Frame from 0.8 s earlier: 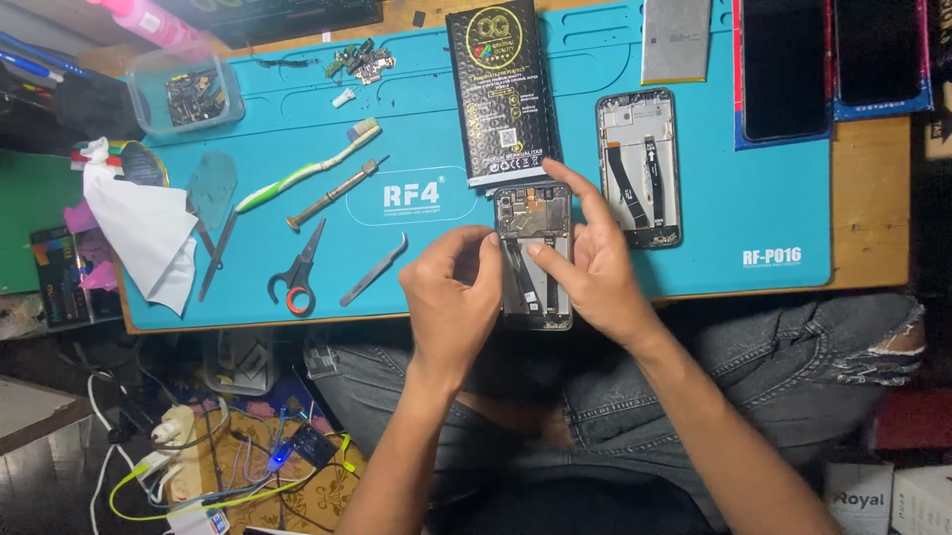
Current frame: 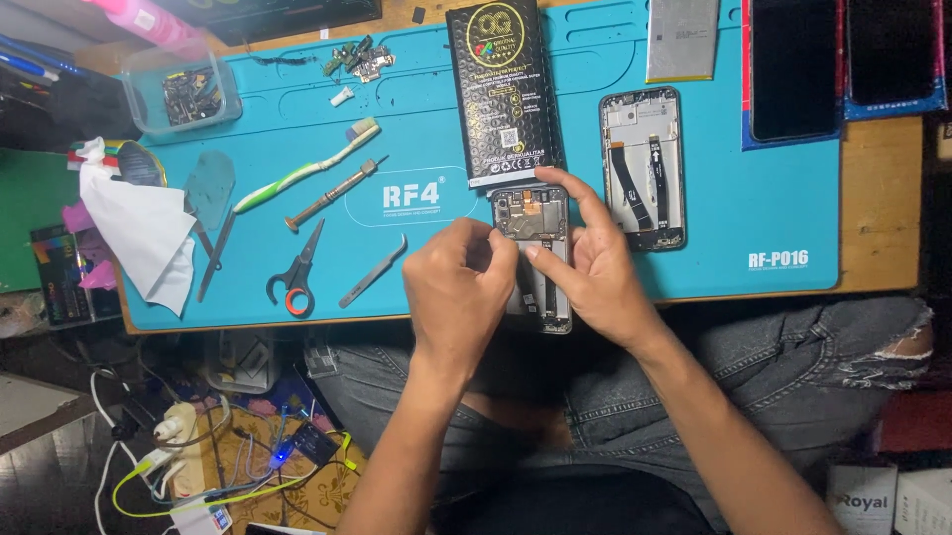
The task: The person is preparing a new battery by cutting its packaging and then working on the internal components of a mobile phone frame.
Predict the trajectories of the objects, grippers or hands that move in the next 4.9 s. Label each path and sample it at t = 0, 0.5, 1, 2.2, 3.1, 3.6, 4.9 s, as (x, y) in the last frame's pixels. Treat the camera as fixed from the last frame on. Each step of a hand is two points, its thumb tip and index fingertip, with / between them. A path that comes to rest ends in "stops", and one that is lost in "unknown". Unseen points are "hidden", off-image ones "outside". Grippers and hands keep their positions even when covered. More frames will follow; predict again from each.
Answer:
left hand: (489, 234)/(496, 240) (487, 233)/(494, 239) (489, 234)/(494, 238) (490, 237)/(492, 243) (434, 242)/(435, 246) (423, 245)/(429, 242) (509, 267)/(503, 255)

